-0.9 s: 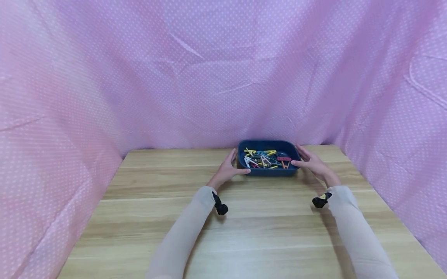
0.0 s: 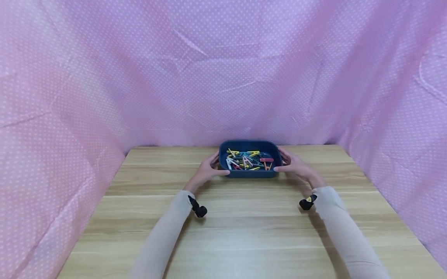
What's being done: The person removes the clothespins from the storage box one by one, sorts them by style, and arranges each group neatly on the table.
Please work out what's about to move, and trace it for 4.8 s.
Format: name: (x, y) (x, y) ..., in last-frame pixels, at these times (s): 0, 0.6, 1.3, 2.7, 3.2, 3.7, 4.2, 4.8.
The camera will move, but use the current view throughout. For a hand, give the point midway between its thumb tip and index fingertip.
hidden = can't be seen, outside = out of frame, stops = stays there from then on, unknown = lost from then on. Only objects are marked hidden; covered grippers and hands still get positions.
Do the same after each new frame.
dark blue storage box: (250, 159) (222, 162) (202, 164) (199, 166) stops
red clothespin: (267, 160) (240, 162) (222, 165) (219, 165) stops
pale pinkish-white clothespin: (246, 161) (220, 164) (201, 167) (198, 168) stops
yellow clothespin: (254, 153) (229, 156) (211, 158) (208, 159) stops
left hand: (223, 160) (194, 165) (171, 169) (170, 164) stops
right hand: (275, 157) (248, 160) (228, 163) (226, 163) (227, 163) (221, 156) (214, 163) (215, 166)

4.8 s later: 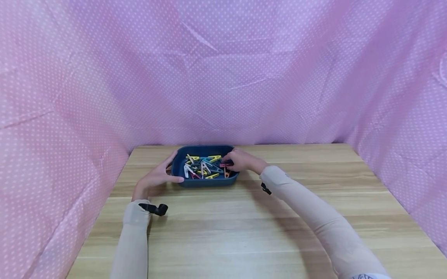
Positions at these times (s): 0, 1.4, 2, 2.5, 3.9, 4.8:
red clothespin: (226, 165) (221, 166) (222, 163) (220, 157) (257, 163) (253, 164)
right hand: (222, 166) (220, 168) (220, 165) (220, 160) (254, 168) (251, 167)

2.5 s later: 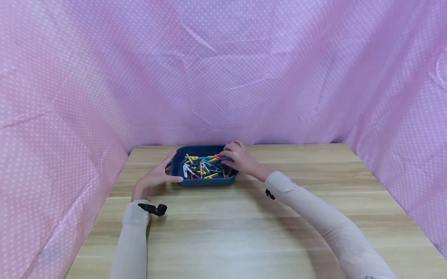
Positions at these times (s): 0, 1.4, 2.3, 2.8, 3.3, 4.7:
red clothespin: (219, 157) (256, 163) (252, 164) (249, 162) (248, 161) hidden
right hand: (219, 160) (253, 168) (250, 167) (246, 164) (244, 164) (214, 158)

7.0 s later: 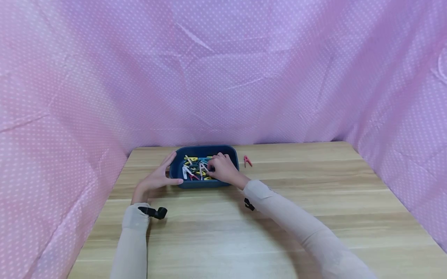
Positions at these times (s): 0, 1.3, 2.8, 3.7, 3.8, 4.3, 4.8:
pale pinkish-white clothespin: (203, 167) (204, 172) (213, 163) (255, 156) (257, 158) (260, 162) (256, 169)
right hand: (205, 174) (209, 174) (220, 163) (262, 159) (264, 160) (267, 163) (262, 171)

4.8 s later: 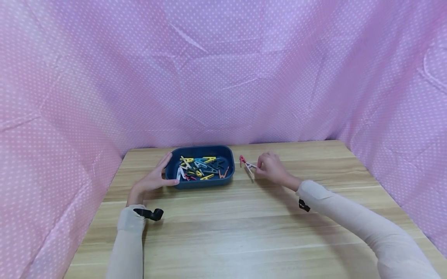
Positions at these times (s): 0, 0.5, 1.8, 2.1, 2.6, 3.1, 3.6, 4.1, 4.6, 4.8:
pale pinkish-white clothespin: (251, 168) (248, 174) (243, 175) stops
right hand: (257, 170) (254, 175) (248, 181) (248, 178) (244, 174) (237, 163) (220, 159) (209, 160) stops

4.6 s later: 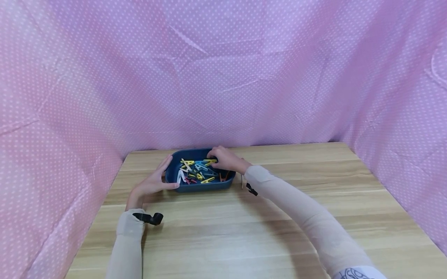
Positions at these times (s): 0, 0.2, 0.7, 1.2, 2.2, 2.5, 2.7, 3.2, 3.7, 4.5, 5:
yellow clothespin: (210, 162) (211, 162) (209, 162) (209, 164) (211, 167) (212, 166) (213, 166) (215, 165) (227, 157) (251, 156) (254, 162)
right hand: (207, 162) (206, 162) (207, 165) (207, 167) (207, 166) (209, 165) (211, 165) (216, 165) (228, 157) (253, 157) (257, 162)

